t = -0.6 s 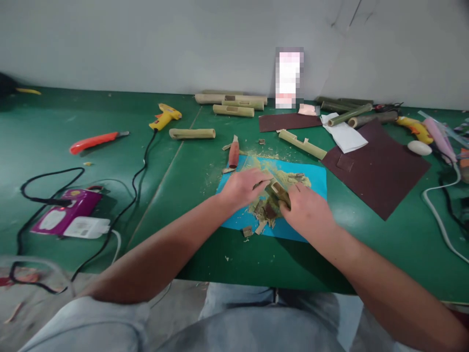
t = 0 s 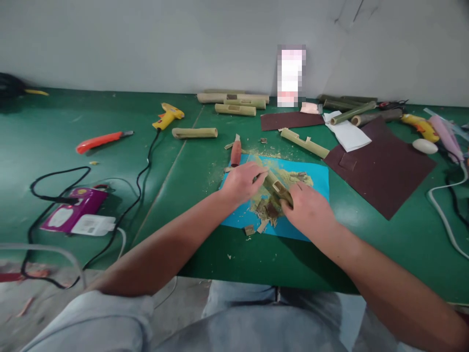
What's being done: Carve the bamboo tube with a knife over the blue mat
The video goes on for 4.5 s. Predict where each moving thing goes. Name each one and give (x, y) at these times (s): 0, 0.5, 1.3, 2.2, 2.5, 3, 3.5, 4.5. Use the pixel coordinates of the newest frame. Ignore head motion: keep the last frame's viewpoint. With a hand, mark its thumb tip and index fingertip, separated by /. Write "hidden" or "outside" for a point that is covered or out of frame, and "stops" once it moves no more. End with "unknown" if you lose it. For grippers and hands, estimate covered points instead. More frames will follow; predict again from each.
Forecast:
small thin knife blade: (259, 177) (259, 176) (268, 191) (263, 182) (259, 177) (257, 174) (258, 173) (260, 176)

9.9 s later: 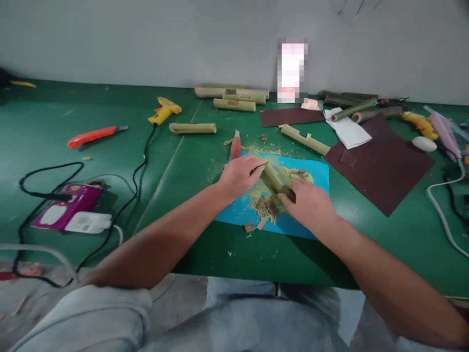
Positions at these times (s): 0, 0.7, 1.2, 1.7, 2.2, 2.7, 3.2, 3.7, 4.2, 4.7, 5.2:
small thin knife blade: (256, 169) (261, 180) (267, 189) (260, 179) (258, 171) (264, 185) (268, 189) (261, 173) (264, 178) (268, 184) (269, 191)
left hand: (264, 167)/(268, 164) (267, 173)/(272, 171) (270, 179)/(275, 175) (269, 180)/(274, 174) (268, 178)/(274, 174) (270, 180)/(276, 176) (273, 182)/(280, 179) (272, 178)/(277, 174) unknown

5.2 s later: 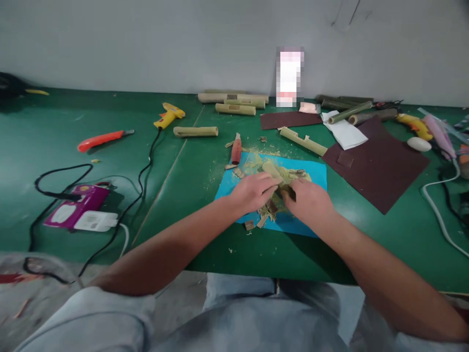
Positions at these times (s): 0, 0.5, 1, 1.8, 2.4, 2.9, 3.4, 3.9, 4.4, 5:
small thin knife blade: (269, 189) (269, 186) (265, 177) (262, 174) (262, 172) (262, 177) (260, 168) (264, 175) (268, 185) (271, 195)

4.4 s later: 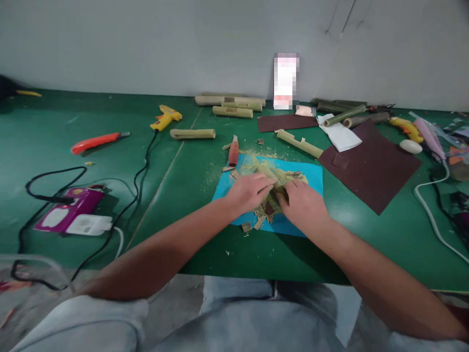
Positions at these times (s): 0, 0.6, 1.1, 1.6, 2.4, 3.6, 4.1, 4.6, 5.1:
small thin knife blade: (265, 188) (267, 198) (255, 176) (260, 186) (252, 175) stops
left hand: (268, 177)/(273, 174) (270, 184)/(276, 181) (265, 179)/(270, 175) (267, 183)/(273, 180) (259, 175)/(264, 170) stops

